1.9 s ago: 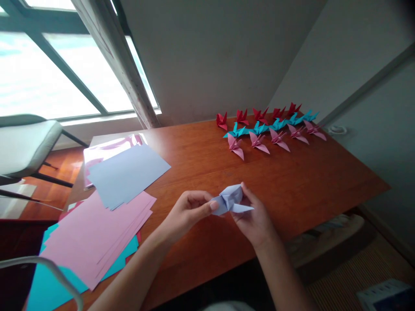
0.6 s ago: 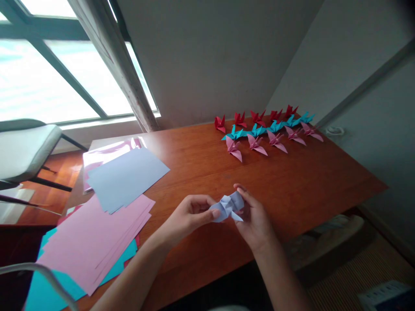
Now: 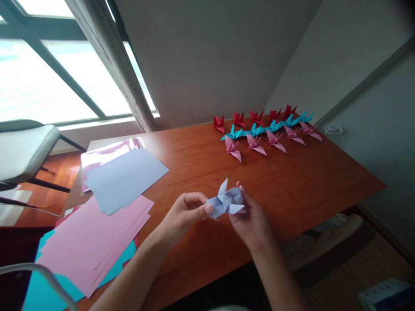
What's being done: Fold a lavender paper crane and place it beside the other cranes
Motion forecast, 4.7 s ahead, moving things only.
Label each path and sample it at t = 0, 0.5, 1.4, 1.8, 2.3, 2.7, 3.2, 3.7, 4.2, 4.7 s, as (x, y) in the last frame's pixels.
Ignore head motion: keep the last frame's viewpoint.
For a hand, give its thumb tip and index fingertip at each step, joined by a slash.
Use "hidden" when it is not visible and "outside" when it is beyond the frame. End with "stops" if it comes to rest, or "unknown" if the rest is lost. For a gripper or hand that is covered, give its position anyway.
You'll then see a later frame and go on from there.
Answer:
lavender paper crane: (226, 201) (229, 200) (235, 203) (234, 205) (228, 199) (224, 202) (224, 194) (217, 194) (218, 198) (216, 205)
left hand: (215, 208)/(212, 214) (215, 215)/(219, 220) (219, 220)/(224, 223) (218, 224)/(221, 231) (216, 206)/(221, 206) (216, 201)/(213, 206) (212, 197)/(207, 195) (196, 187)/(199, 190) (193, 188)/(195, 194) (194, 193)/(191, 204)
right hand: (239, 188)/(240, 185) (235, 190)/(238, 189) (240, 187)/(244, 188) (239, 189)/(245, 191) (250, 189)/(250, 188) (246, 191)/(242, 191) (249, 192)/(248, 195) (241, 194)/(240, 193) (240, 195)/(240, 193) (240, 194)/(242, 199)

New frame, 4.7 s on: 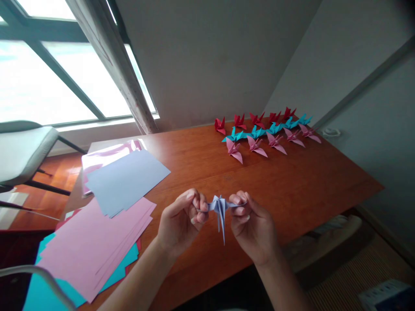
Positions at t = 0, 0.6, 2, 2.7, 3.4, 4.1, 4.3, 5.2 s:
lavender paper crane: (220, 206) (225, 220) (220, 195) (225, 204) (224, 210) (228, 209) stops
left hand: (198, 195)/(196, 206) (206, 203)/(201, 220) (209, 190)/(210, 191) (218, 197)/(211, 210) (219, 204)/(213, 218) (207, 203)/(203, 218) (209, 205)/(204, 221) (206, 217)/(210, 230)
right hand: (244, 196)/(245, 201) (240, 198)/(246, 214) (246, 190)/(240, 186) (241, 193)/(241, 194) (239, 199)/(235, 212) (248, 200)/(243, 219) (251, 199)/(245, 221) (253, 200)/(249, 219)

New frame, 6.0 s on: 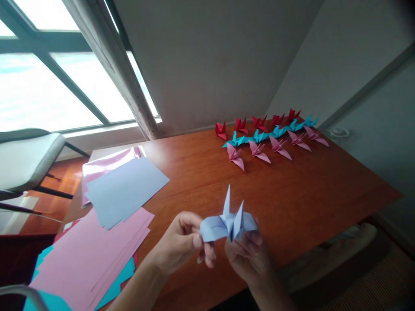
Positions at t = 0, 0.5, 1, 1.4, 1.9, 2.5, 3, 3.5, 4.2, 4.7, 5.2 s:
lavender paper crane: (230, 225) (230, 223) (232, 209) (228, 217) (230, 229) (227, 223) (231, 232) (231, 213) (235, 221) (231, 228) (229, 231)
left hand: (200, 240)/(206, 258) (204, 238)/(205, 260) (222, 225)/(223, 230) (222, 218)/(221, 227) (218, 235)/(213, 239) (225, 230)/(221, 235) (219, 235)/(218, 245) (217, 221)/(216, 228) (215, 223)/(222, 209) (215, 211)/(215, 207) (212, 205)/(216, 207)
right hand: (255, 220)/(253, 241) (249, 223)/(245, 221) (252, 206)/(248, 209) (250, 210)/(247, 220) (246, 225)/(241, 232) (241, 221)/(242, 226) (250, 224)/(245, 228) (251, 206)/(246, 210) (246, 211)/(245, 207) (244, 215)/(239, 203) (237, 217)/(236, 217)

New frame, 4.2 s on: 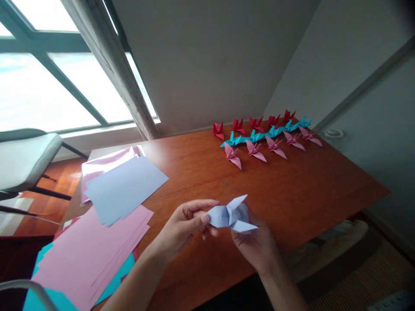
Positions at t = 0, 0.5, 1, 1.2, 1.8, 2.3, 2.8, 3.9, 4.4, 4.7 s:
lavender paper crane: (231, 216) (227, 223) (226, 226) (222, 228) (218, 232) (218, 235) (218, 232) (220, 240) (220, 240) (216, 238)
left hand: (212, 217)/(220, 205) (213, 207)/(213, 203) (210, 201)/(213, 203) (215, 208)/(216, 207) (218, 215)/(216, 220) (220, 214)/(217, 221) (221, 218)/(218, 221) (223, 224)/(224, 227) (221, 223)/(223, 226) (222, 219)/(221, 224)
right hand: (242, 207)/(242, 203) (240, 210)/(235, 199) (233, 212)/(233, 212) (229, 214)/(229, 214) (225, 221)/(225, 219) (228, 220)/(224, 220) (227, 217)/(226, 218) (223, 217)/(223, 219) stops

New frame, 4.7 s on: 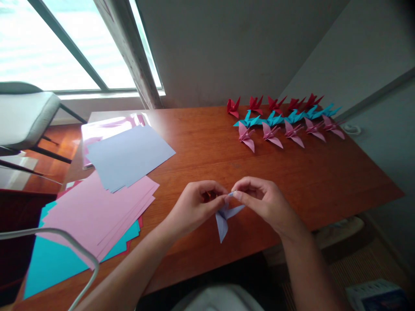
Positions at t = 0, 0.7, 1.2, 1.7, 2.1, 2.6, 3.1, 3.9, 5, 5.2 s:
lavender paper crane: (224, 216) (226, 229) (224, 241) (223, 240) (224, 239) (224, 237) (226, 235) (228, 232) (229, 214) (229, 214)
left hand: (233, 198)/(230, 203) (238, 215)/(231, 214) (237, 224)/(233, 223) (236, 222)/(232, 225) (236, 220)/(234, 223) (237, 220)/(234, 224) (241, 221)/(235, 221) (241, 216)/(235, 218) (239, 204)/(234, 207) (239, 203)/(234, 205)
right hand: (233, 194)/(233, 196) (236, 206)/(239, 207) (239, 219)/(242, 215) (241, 225)/(241, 220) (239, 220)/(241, 218) (241, 222)/(243, 218) (238, 219)/(242, 214) (234, 211)/(237, 211) (236, 201)/(239, 204) (235, 205)/(237, 201)

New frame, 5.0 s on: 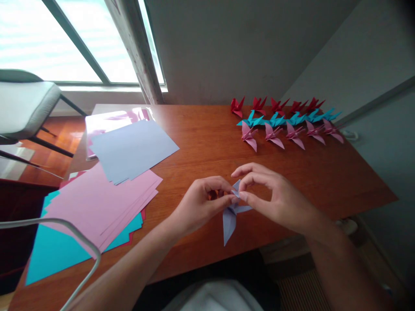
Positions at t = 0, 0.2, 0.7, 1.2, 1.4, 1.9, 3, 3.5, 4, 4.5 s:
lavender paper crane: (232, 209) (232, 208) (237, 205) (232, 201) (233, 198) (233, 197) (243, 205) (248, 216) (252, 223) (252, 222)
left hand: (243, 199)/(237, 203) (243, 198)/(237, 200) (242, 193)/(242, 195) (236, 185)/(231, 192) (229, 181)/(226, 186) (233, 188)/(233, 189) (237, 192)/(235, 195) (238, 202)/(235, 210) (241, 210)/(238, 218) (239, 212)/(238, 219)
right hand: (240, 196)/(243, 199) (239, 200)/(241, 196) (239, 187)/(238, 187) (238, 185)/(237, 186) (250, 180)/(248, 180) (236, 197)/(238, 188) (242, 191)/(242, 190) (241, 206)/(242, 205) (242, 212)/(241, 212) (241, 211)/(241, 211)

